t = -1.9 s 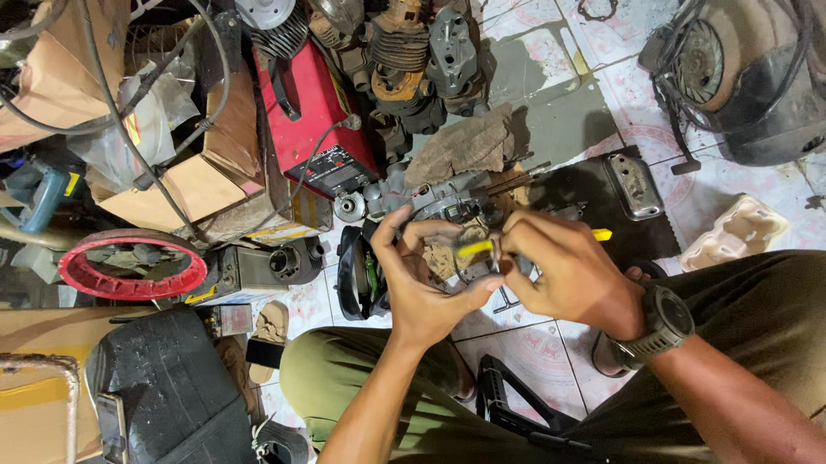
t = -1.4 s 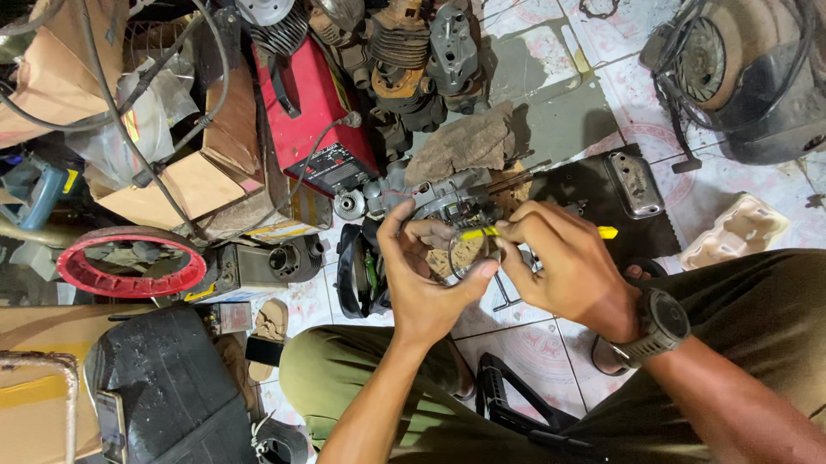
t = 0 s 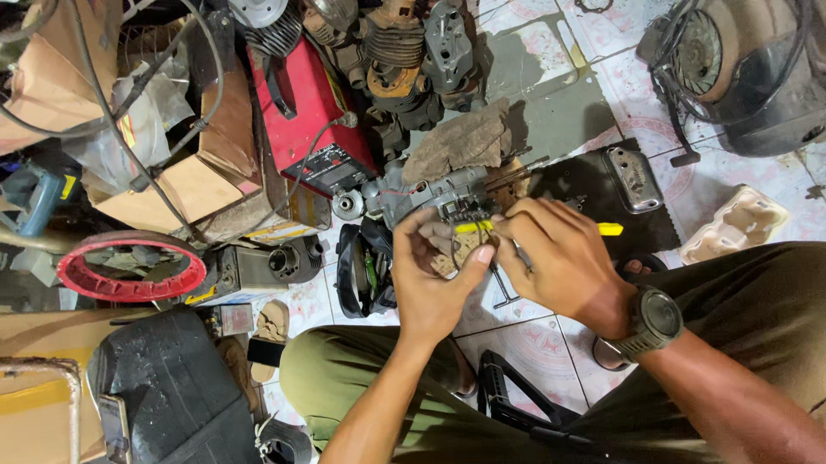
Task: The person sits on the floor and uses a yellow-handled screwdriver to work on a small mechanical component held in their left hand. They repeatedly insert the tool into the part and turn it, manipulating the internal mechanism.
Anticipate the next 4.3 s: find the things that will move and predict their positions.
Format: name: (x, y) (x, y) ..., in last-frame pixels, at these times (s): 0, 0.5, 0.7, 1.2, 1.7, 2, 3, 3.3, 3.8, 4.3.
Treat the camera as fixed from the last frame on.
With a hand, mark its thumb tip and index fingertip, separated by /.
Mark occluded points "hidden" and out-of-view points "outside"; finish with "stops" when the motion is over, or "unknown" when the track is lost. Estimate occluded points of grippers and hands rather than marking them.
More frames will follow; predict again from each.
yellow-handled brush tool: (534, 228) (523, 232) (517, 235) (510, 237) (510, 232) (511, 233) (508, 235) (509, 238) (500, 244) (505, 240)
thin metal ring: (470, 247) (464, 251) (463, 251) (462, 250) (456, 247) stops
right hand: (499, 230)/(505, 244) (496, 238)/(495, 241) (493, 241)/(493, 247) (489, 246)/(491, 237) (493, 247)/(492, 227) (493, 245)/(486, 225) (493, 244)/(493, 232) (493, 242)/(495, 231) (487, 260)/(486, 250) (490, 249)/(490, 237)

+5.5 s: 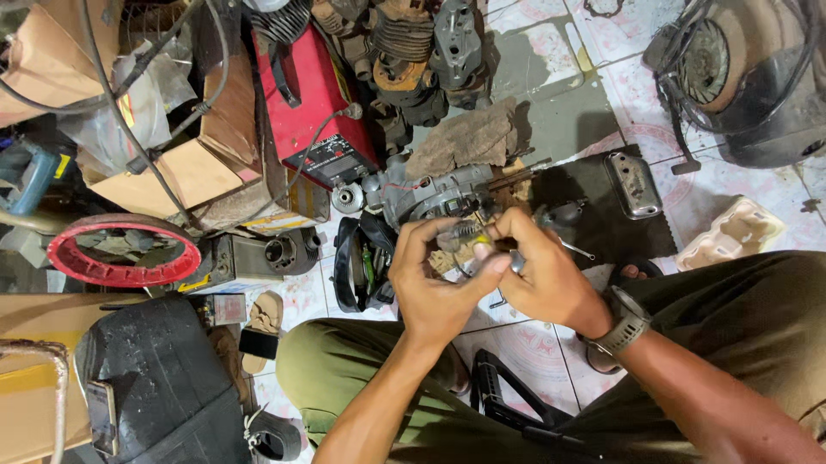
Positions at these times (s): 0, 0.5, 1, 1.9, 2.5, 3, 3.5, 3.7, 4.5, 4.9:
left hand: (504, 260)/(449, 222) (496, 255)/(431, 208) (503, 262)/(421, 206) (504, 260)/(421, 203) (499, 262)/(412, 204) (495, 259)/(411, 205) (504, 265)/(415, 205) (494, 258)/(406, 202) (507, 270)/(411, 208) (503, 270)/(404, 207)

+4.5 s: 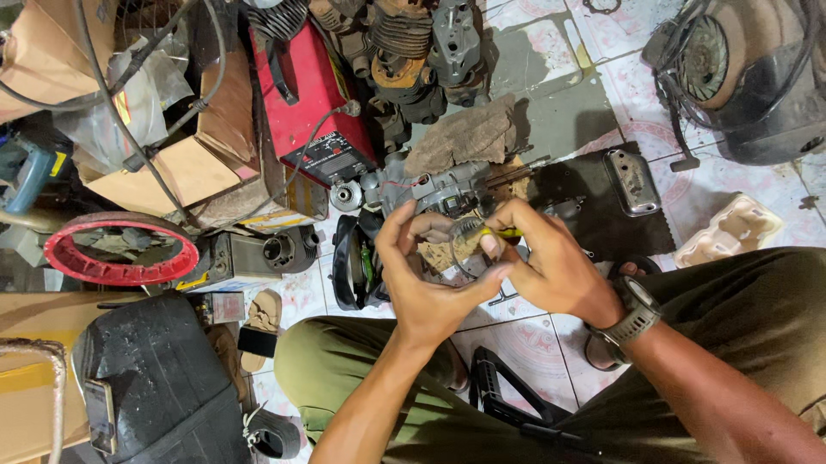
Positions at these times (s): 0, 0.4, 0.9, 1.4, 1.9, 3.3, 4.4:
yellow-handled brush tool: (512, 233) (515, 230) (506, 236) (521, 227) (517, 236) (534, 224) (525, 239)
thin metal ring: (475, 250) (474, 248) (483, 252) (483, 254) (496, 259) stops
left hand: (507, 266)/(409, 203) (502, 266)/(402, 202) (510, 265)/(415, 203) (514, 282)/(418, 209) (523, 290)/(437, 218) (514, 298)/(432, 213) (508, 291)/(444, 215)
right hand: (493, 242)/(493, 239) (494, 237)/(495, 236) (486, 256)/(490, 246) (500, 236)/(506, 239) (496, 247)/(511, 257) (513, 239)/(520, 232) (503, 260)/(515, 251)

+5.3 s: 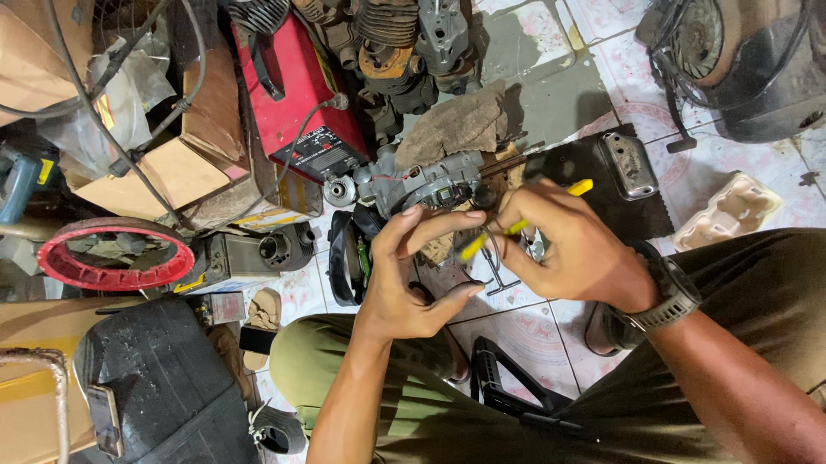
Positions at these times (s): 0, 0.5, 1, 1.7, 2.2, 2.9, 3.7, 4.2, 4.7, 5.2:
yellow-handled brush tool: (520, 224) (518, 233) (524, 225) (520, 222) (519, 224) (539, 212) (541, 212) (526, 227) stops
thin metal ring: (479, 253) (471, 250) (470, 250) (472, 252) (474, 250) (480, 235) (476, 230) (473, 237) (470, 241) (467, 246)
left hand: (481, 284)/(419, 208) (472, 276)/(417, 205) (476, 280)/(412, 206) (481, 281)/(414, 201) (471, 278)/(419, 203) (478, 261)/(429, 194) (478, 260)/(428, 190) (471, 263)/(477, 218) (467, 263)/(475, 227) (465, 267)/(475, 233)
right hand: (495, 243)/(506, 235) (491, 253)/(507, 247) (491, 246)/(504, 247) (489, 237)/(505, 238) (491, 237)/(503, 233) (491, 219)/(481, 204) (490, 218)/(481, 199) (484, 240)/(491, 239) (489, 243)/(500, 244) (488, 236)/(488, 235)

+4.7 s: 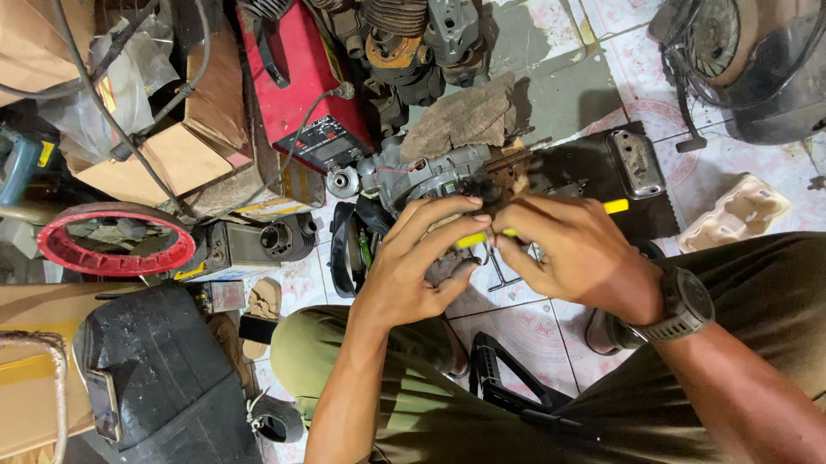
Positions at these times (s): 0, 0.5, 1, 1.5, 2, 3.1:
left hand: (476, 258)/(486, 221) (474, 262)/(486, 227) (470, 261)/(485, 227) (469, 267)/(486, 233) stops

